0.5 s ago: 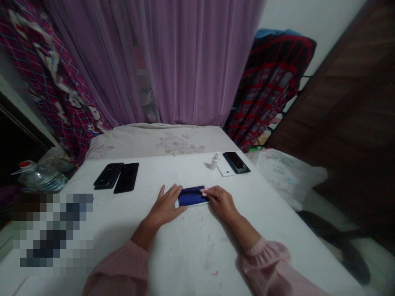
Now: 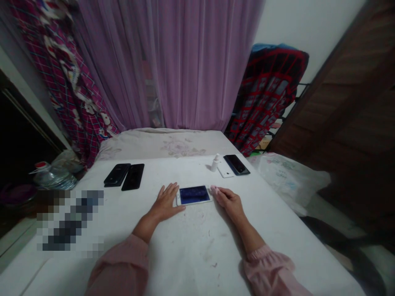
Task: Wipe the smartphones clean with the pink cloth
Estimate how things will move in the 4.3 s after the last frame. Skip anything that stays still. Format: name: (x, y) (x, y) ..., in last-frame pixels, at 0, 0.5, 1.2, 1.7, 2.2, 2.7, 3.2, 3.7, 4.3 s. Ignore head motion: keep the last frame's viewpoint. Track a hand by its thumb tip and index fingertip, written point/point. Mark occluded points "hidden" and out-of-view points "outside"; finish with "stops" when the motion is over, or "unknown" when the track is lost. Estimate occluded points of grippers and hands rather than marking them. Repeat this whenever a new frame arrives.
small pink cloth: (214, 190) (216, 196) (201, 186) (199, 189) (197, 185) (197, 187) (198, 190) (200, 194) (197, 184)
left hand: (184, 206)/(180, 186) (176, 204)/(173, 187) (178, 203)/(174, 187) (183, 203)/(179, 188) (182, 204)/(179, 188) (183, 205)/(180, 189) (184, 204)/(181, 187) (184, 204)/(180, 186) (176, 205)/(175, 188)
right hand: (216, 191)/(213, 189) (219, 191)/(216, 189) (202, 185)/(200, 185) (199, 191)/(196, 189) (199, 187)/(196, 186) (199, 190)/(195, 189) (200, 191)/(196, 191) (203, 197)/(199, 196) (198, 184)/(194, 185)

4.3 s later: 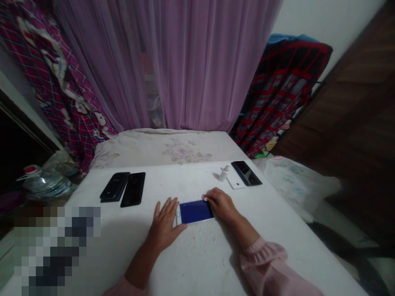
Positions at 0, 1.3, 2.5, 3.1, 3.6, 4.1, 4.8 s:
small pink cloth: (205, 197) (211, 217) (186, 221) (208, 215) (186, 223) (212, 214) (206, 205)
right hand: (206, 198)/(202, 199) (215, 219)/(209, 218) (188, 223)/(184, 224) (210, 216)/(207, 221) (191, 224)/(187, 228) (218, 215)/(212, 215) (209, 206)/(204, 206)

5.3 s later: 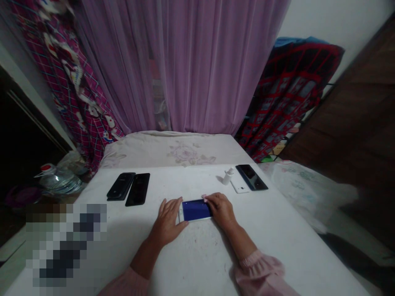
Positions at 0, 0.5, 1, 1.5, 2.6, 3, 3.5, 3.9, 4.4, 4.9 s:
small pink cloth: (205, 197) (202, 197) (205, 201) (183, 213) (212, 208) (208, 197) (208, 204) (198, 200) (184, 203) (199, 199)
left hand: (184, 220)/(183, 199) (184, 220)/(182, 197) (183, 221)/(180, 192) (184, 221)/(177, 191) (181, 222)/(179, 193) (182, 223)/(188, 206) (182, 223)/(188, 210) stops
right hand: (208, 201)/(204, 201) (203, 200)/(199, 199) (205, 202)/(202, 202) (186, 215)/(181, 215) (216, 210)/(210, 208) (211, 199)/(207, 198) (210, 205)/(205, 204) (201, 202)/(197, 201) (188, 202)/(183, 203) (200, 200)/(196, 200)

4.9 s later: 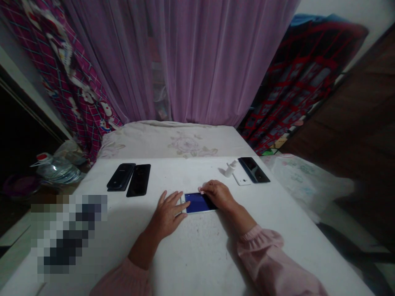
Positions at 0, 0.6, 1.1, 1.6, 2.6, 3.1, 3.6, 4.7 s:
small pink cloth: (201, 190) (207, 189) (209, 190) (191, 192) (187, 194) (187, 210) (186, 207) (211, 189)
left hand: (183, 213)/(190, 203) (184, 212)/(190, 202) (184, 213)/(190, 203) (183, 212)/(189, 202) (184, 212)/(184, 193) stops
right hand: (202, 191)/(198, 191) (207, 191)/(204, 191) (209, 191)/(206, 190) (194, 191)/(191, 192) (190, 194)/(185, 192) (190, 211)/(184, 212) (189, 208)/(182, 208) (214, 190)/(208, 188)

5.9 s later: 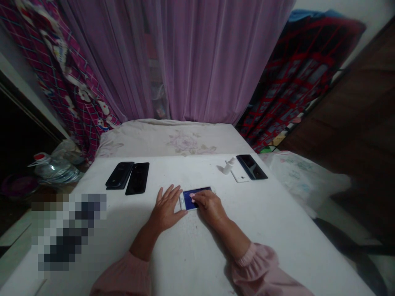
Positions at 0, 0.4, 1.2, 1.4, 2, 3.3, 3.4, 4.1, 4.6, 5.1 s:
small pink cloth: (193, 197) (204, 188) (187, 199) (196, 202) (207, 195) (208, 189) (200, 190) (205, 191) (203, 192) (201, 196)
right hand: (195, 198)/(190, 198) (204, 189)/(201, 190) (191, 201)/(184, 201) (198, 202)/(195, 204) (210, 194)/(206, 190) (208, 192)/(204, 191) (200, 193)/(196, 192) (202, 205)/(200, 194) (202, 210)/(199, 193) (205, 207)/(197, 197)

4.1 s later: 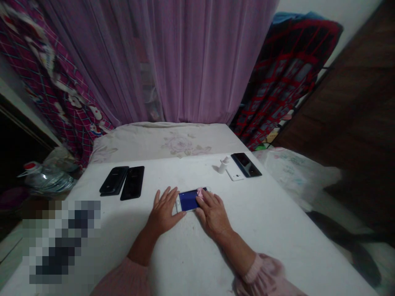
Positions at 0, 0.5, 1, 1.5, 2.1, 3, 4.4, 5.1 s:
small pink cloth: (201, 192) (198, 193) (197, 197) (194, 194) (196, 202) (199, 192) (203, 181) (200, 183)
white smartphone with blue screen: (194, 200) (194, 201) (195, 200) (194, 201) (194, 200) (194, 200) (192, 191) (193, 192)
left hand: (183, 211)/(180, 192) (183, 211)/(180, 193) (183, 212)/(181, 193) (183, 212)/(180, 193) (183, 212)/(180, 193) (183, 212)/(181, 193) (182, 200)/(181, 184) (185, 201)/(181, 184)
right hand: (198, 206)/(196, 196) (198, 212)/(195, 194) (201, 208)/(193, 199) (198, 203)/(190, 195) (197, 207)/(193, 205) (199, 194)/(195, 194) (200, 180)/(198, 183) (199, 183)/(197, 186)

